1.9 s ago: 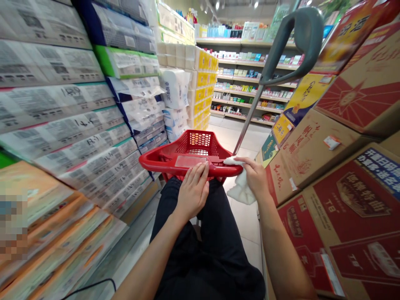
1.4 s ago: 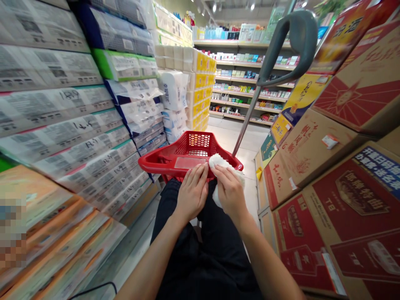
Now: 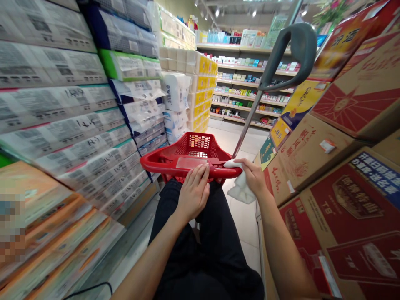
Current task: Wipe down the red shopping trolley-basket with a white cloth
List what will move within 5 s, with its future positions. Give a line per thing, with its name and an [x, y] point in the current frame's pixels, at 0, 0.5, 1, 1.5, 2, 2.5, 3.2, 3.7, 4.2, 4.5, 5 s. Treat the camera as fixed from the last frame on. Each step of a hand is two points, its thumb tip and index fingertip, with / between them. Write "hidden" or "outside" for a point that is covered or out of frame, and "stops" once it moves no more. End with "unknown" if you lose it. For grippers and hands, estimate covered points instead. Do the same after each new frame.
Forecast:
red shopping trolley-basket: [195, 158] [195, 158] [195, 158] [195, 158] [195, 158] [195, 158] [195, 158] [195, 158] [195, 158] [192, 156] [200, 152]
white cloth: [241, 182] [230, 170] [239, 184] [229, 171] [242, 183] [242, 179] [238, 185] [247, 175] [243, 181] [240, 172] [240, 171]
right hand: [244, 165]/[235, 162] [221, 179]/[214, 166] [245, 168]/[235, 161] [220, 181]/[213, 166] [243, 170]/[232, 166] [241, 167]/[230, 163] [238, 172]/[226, 164] [228, 171]/[219, 164] [242, 166]/[232, 162] [237, 158]/[229, 157] [240, 156]/[233, 154]

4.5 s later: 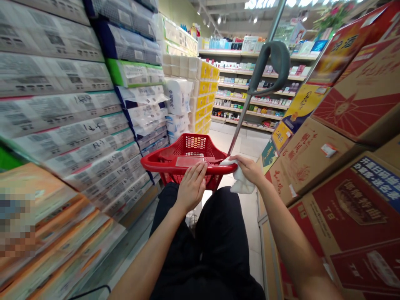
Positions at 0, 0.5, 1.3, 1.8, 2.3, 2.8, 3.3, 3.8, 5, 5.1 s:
red shopping trolley-basket: [193, 159] [200, 155] [225, 158] [222, 162] [224, 166] [221, 166] [217, 174] stops
white cloth: [240, 176] [239, 174] [196, 166] [186, 166] [192, 173] [219, 169] [220, 177] [217, 189] [211, 177] [221, 151]
left hand: [203, 180]/[208, 164] [206, 170]/[211, 156] [186, 134]/[190, 133] [184, 137]/[185, 133] [182, 138]/[183, 133] [176, 147]/[180, 144] [209, 187]/[214, 180] [204, 183]/[210, 180] [191, 188]/[190, 174] [186, 185]/[192, 172]
right hand: [237, 161]/[229, 160] [240, 159]/[233, 158] [194, 156]/[193, 147] [184, 159]/[182, 147] [196, 170]/[188, 155] [225, 160]/[221, 158] [229, 170]/[230, 157] [234, 183]/[226, 174] [214, 178]/[212, 173] [222, 153]/[223, 148]

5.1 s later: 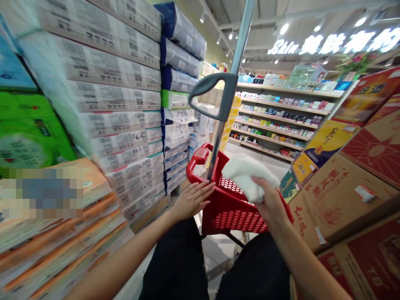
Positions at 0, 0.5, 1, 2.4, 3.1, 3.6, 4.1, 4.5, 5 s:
white cloth: [249, 175] [215, 129] [214, 133] [207, 160] [206, 158] [206, 161] [206, 166] [207, 150] [209, 142]
left hand: [209, 202]/[216, 190] [202, 183]/[216, 190] stops
right hand: [250, 177]/[250, 172] [222, 146]/[208, 138] [226, 143]/[211, 143] [215, 169]/[202, 166] [219, 167]/[208, 166] [218, 169]/[206, 168] [216, 173]/[204, 173] [217, 164]/[204, 161] [218, 159]/[205, 155]

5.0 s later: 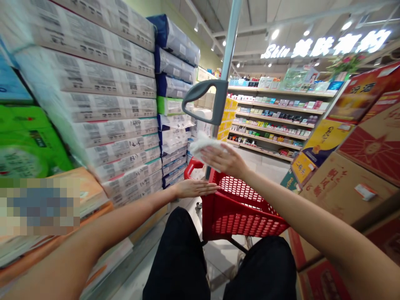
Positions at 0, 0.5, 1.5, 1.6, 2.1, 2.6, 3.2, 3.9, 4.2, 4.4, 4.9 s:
white cloth: [205, 147] [209, 136] [211, 128] [208, 145] [211, 136] [213, 133] [210, 138] [204, 170] [214, 129] [204, 171] [204, 166]
right hand: [215, 163]/[201, 160] [216, 154]/[203, 151] [221, 145]/[205, 142] [216, 161]/[202, 158] [218, 154]/[204, 150] [219, 152]/[206, 148] [217, 157]/[205, 153] [214, 178]/[201, 179] [221, 147]/[208, 143] [214, 178]/[201, 179] [213, 174]/[200, 174]

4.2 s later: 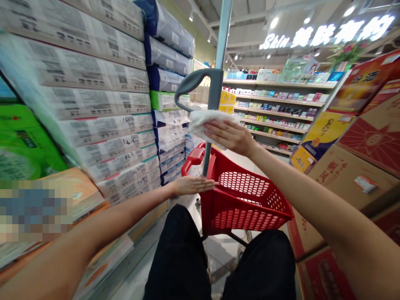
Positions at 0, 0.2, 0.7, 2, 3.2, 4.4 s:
white cloth: [210, 123] [201, 168] [201, 163] [208, 131] [246, 201] [239, 201]
left hand: [197, 183]/[213, 188] [198, 186]/[212, 189] [198, 186]/[212, 190] [197, 184]/[214, 189] [205, 199]/[215, 185] [214, 200]/[216, 186]
right hand: [218, 143]/[204, 139] [211, 175]/[198, 176] [211, 170]/[197, 172] [219, 147]/[203, 146] [245, 217]/[240, 198] [241, 216]/[236, 197]

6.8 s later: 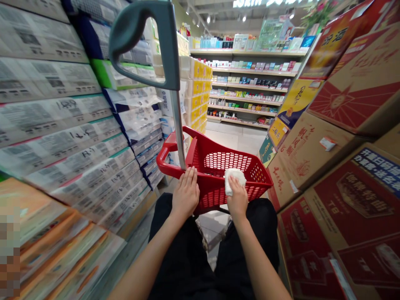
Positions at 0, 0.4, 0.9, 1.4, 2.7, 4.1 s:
white cloth: [234, 180] [218, 178] [208, 176] [240, 181] [225, 180] [211, 177]
right hand: [231, 194]/[225, 177] [222, 195]/[213, 177] [211, 190]/[204, 173] [240, 197]/[233, 179] [228, 193]/[220, 177] [215, 192]/[206, 175]

